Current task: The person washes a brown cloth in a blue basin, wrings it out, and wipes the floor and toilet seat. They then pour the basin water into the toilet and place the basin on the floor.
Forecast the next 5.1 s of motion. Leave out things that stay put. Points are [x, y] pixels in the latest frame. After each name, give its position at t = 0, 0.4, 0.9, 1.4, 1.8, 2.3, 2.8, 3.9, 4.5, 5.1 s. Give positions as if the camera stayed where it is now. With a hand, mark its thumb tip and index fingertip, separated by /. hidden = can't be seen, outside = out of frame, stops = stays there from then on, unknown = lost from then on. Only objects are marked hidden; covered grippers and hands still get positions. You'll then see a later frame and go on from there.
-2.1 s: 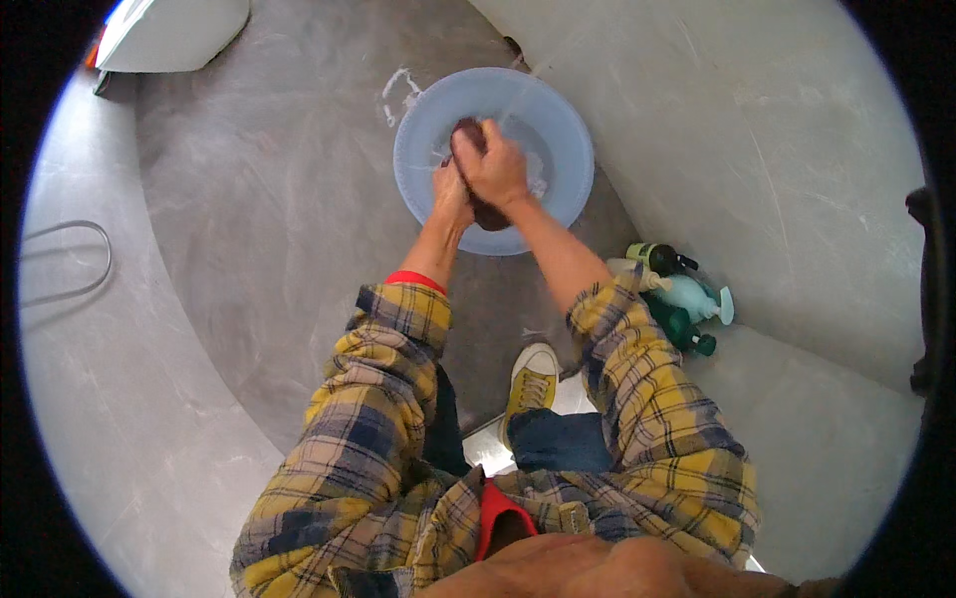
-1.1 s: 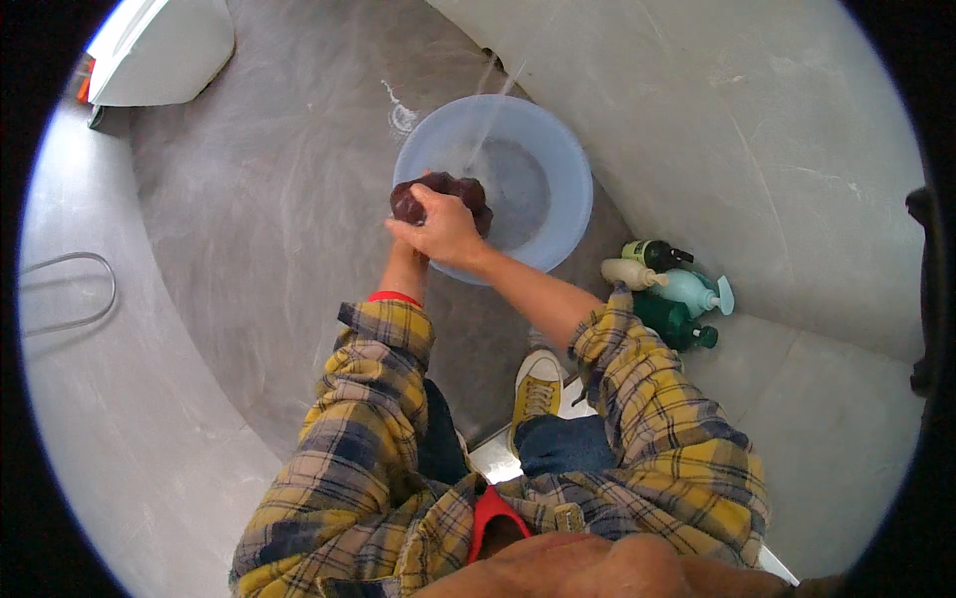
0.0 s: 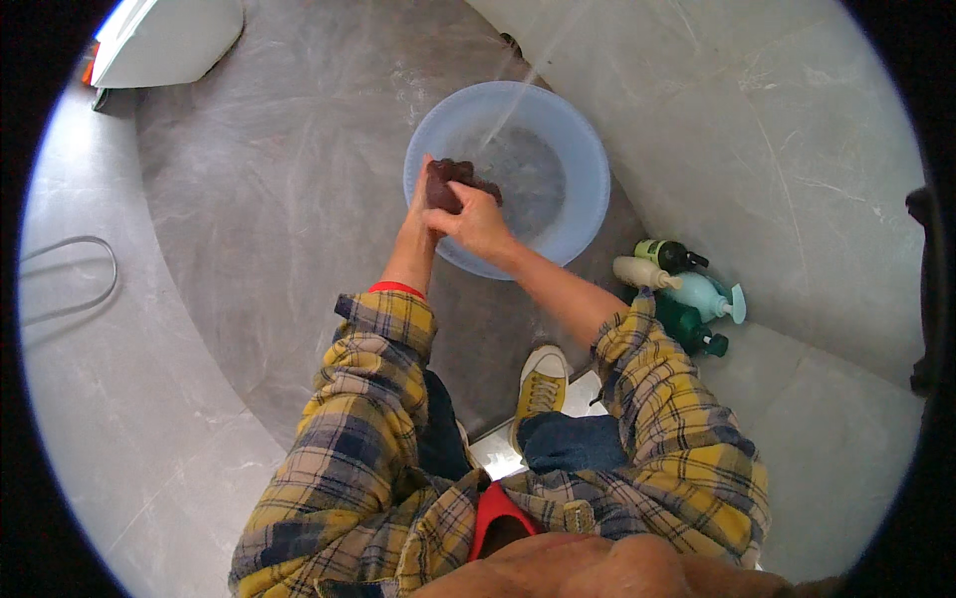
brown cloth: [456, 185] [498, 175] [481, 195] [496, 185] [495, 188] [468, 166] [497, 197] [496, 184] [508, 193] [582, 198]
left hand: [424, 150]/[466, 160] [468, 143]/[485, 148] [466, 171]/[464, 180] [474, 159]/[486, 161] [468, 178]/[435, 166] [441, 157]/[479, 150] [476, 174]/[448, 172] [453, 177]/[448, 176] [469, 179]/[487, 173] [562, 176]/[579, 174]
right hand: [428, 212]/[440, 203] [515, 127]/[521, 141] [482, 193]/[485, 176] [478, 130]/[489, 133] [539, 189]/[557, 158] [427, 187]/[443, 184] [526, 174]/[553, 162] [531, 198]/[549, 178] [529, 176]/[526, 157] [598, 149]/[592, 126]

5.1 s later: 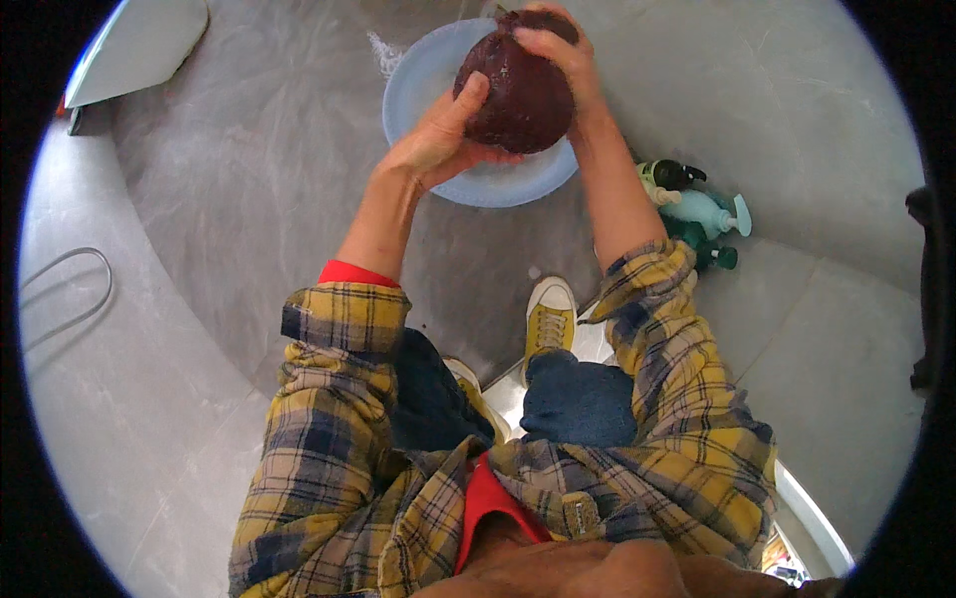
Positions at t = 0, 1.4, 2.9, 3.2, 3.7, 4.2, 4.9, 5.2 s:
brown cloth: [518, 90] [556, 128] outside [736, 80] [599, 257] [615, 266] [632, 341] [621, 285]
left hand: [478, 64]/[512, 68] [584, 159]/[582, 141] [577, 0]/outside [746, 89]/[735, 60] outside outside/[535, 34] [494, 28]/[481, 64] [515, 34]/[500, 65]
right hand: [524, 33]/[515, 16] [527, 112]/[531, 82] [683, 18]/[639, 4] [754, 53]/[705, 33] [583, 278]/[588, 235] [623, 273]/[634, 251] [632, 329]/[639, 314] [626, 278]/[632, 260]

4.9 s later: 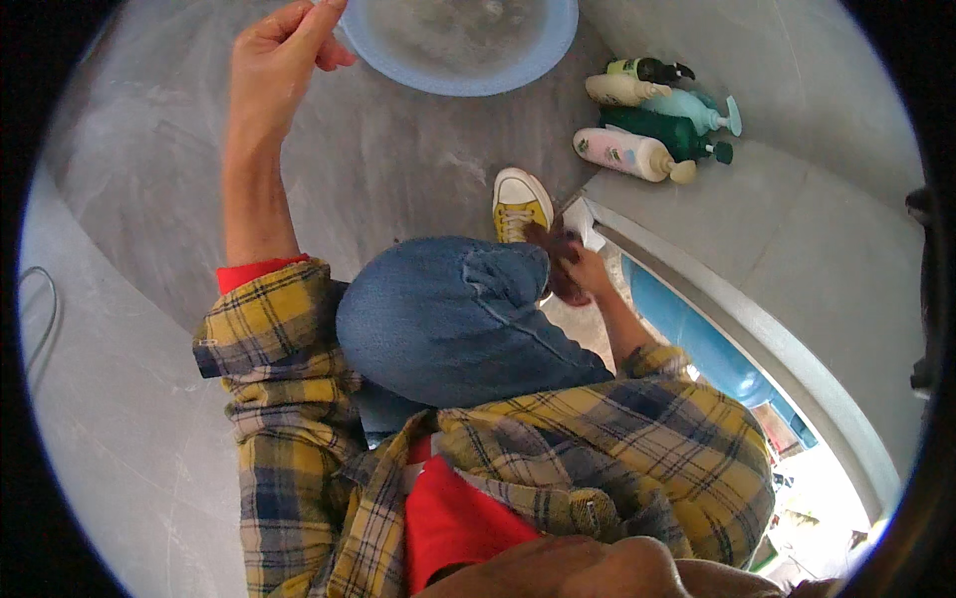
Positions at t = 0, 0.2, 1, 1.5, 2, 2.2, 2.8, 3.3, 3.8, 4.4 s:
brown cloth: [560, 262] [538, 211] [556, 281] [486, 125] [469, 266] [500, 264] [482, 240] [490, 163] [422, 188] [460, 97]
left hand: [338, 3]/[333, 41] [360, 2]/[352, 36] outside/[356, 19] outside/[358, 4] outside/[341, 25] outside/[341, 17] [343, 4]/[331, 40] [290, 31]/[284, 68] [249, 53]/[259, 95] unknown
right hand: [558, 251]/[564, 234] [541, 203]/[546, 184] [558, 286]/[557, 271] [492, 132]/[482, 108] [491, 300]/[484, 303] [516, 261]/[509, 260] [502, 276]/[494, 277] [510, 174]/[497, 174] [422, 186]/[404, 186] [424, 70]/[420, 58]

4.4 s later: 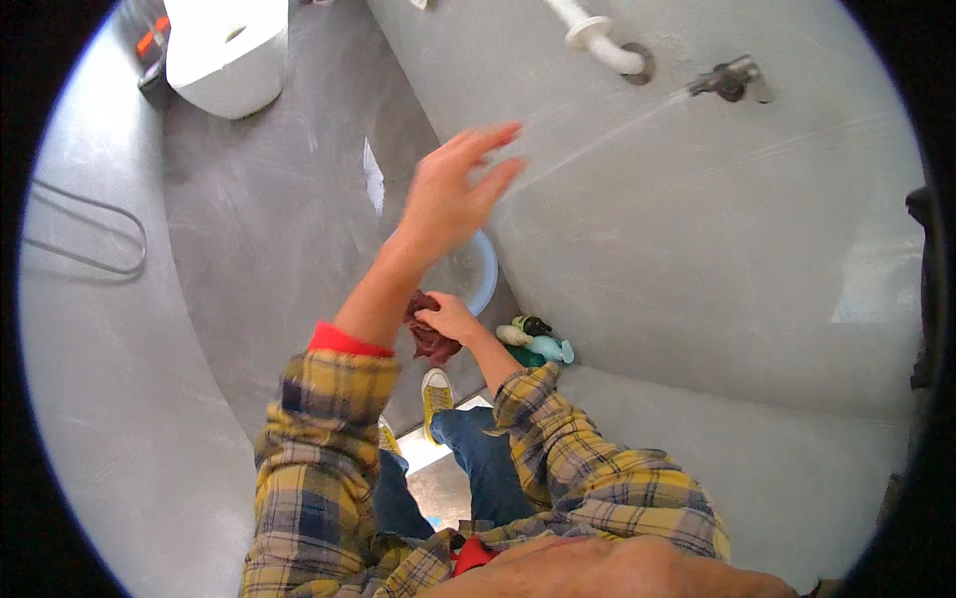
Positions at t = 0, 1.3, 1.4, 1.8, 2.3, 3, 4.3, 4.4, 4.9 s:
brown cloth: [430, 329] [482, 346] [476, 355] [394, 375] [362, 451] [365, 389] [407, 426] [407, 427] [457, 294]
right hand: [417, 313]/[416, 304] [502, 334]/[492, 332] [493, 342]/[482, 339] [394, 371]/[391, 364] [386, 465]/[387, 463] [373, 409]/[364, 399] [415, 443]/[406, 430] [411, 434]/[405, 423] [458, 296]/[461, 284]

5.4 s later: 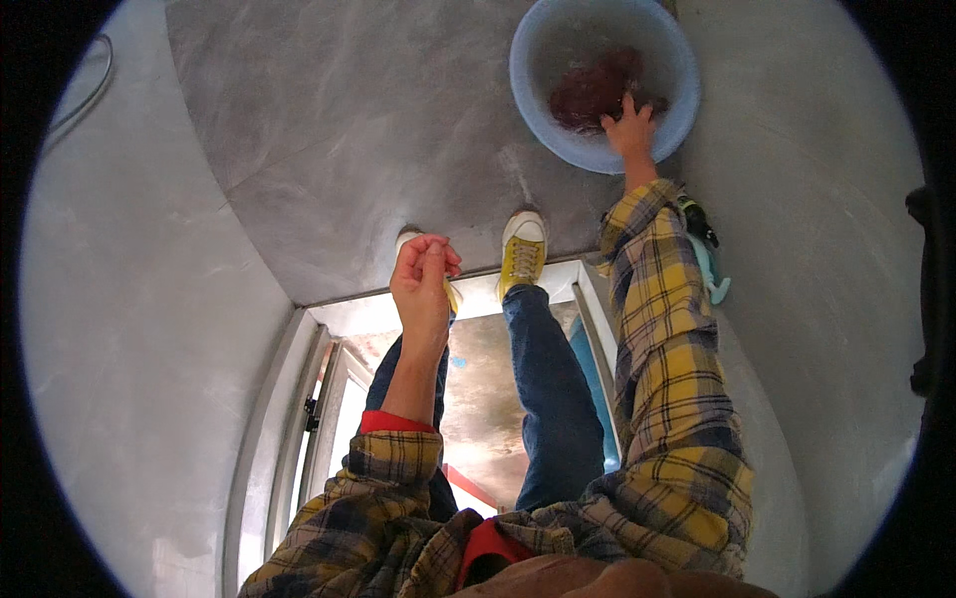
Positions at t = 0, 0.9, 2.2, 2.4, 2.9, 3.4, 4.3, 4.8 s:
brown cloth: [600, 90] [639, 105] [647, 192] [655, 192] [687, 118] [709, 123] [758, 249] [680, 181]
left hand: [436, 243]/[445, 240] [480, 179]/[489, 181] [622, 136]/[648, 158] [672, 183]/[651, 178] [706, 182]/[650, 90] [619, 88]/[715, 77] [776, 330]/[710, 236] [714, 243]/[655, 189]
right hand: [605, 120]/[633, 96] [660, 105]/[668, 116] [685, 150]/[658, 117] [679, 124]/[658, 118] [681, 64]/[671, 60] [787, 133]/[757, 66] [750, 187]/[737, 155] [663, 137]/[651, 111]

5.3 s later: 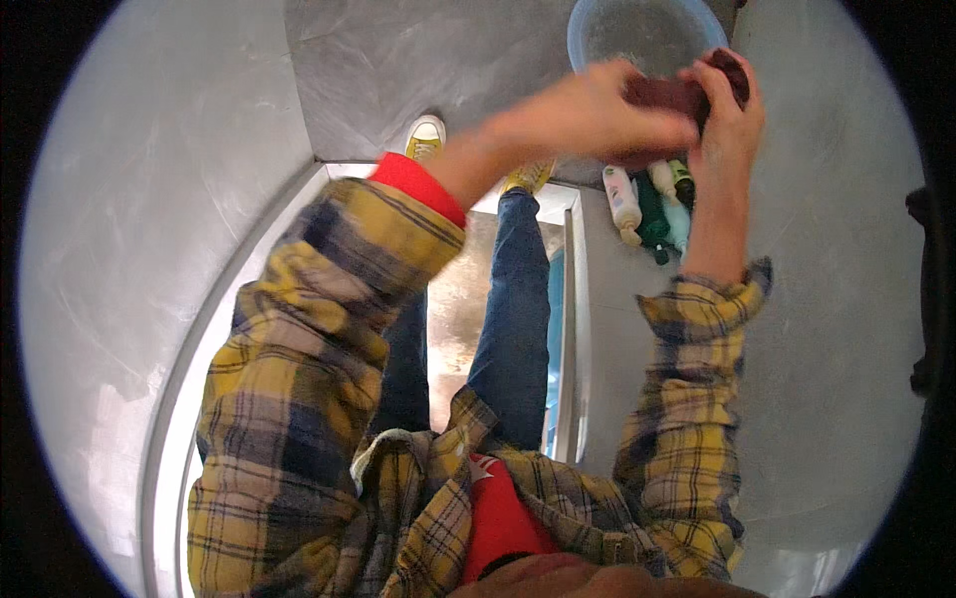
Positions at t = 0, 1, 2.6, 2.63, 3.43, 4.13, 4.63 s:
brown cloth: [680, 102] [434, 124] [390, 137] [393, 136] [562, 127] [576, 155] [569, 170]
left hand: [668, 130]/[641, 98] [392, 108]/[387, 93] [359, 115]/[391, 111] [355, 115]/[391, 113] [449, 143]/[449, 131] [474, 140]/[481, 136] [482, 134]/[488, 132]
right hand: [698, 68]/[704, 52] [434, 127]/[455, 97] [391, 177]/[396, 138] [391, 172]/[397, 128] [569, 145]/[565, 120] [560, 161]/[580, 150] [558, 161]/[580, 164]

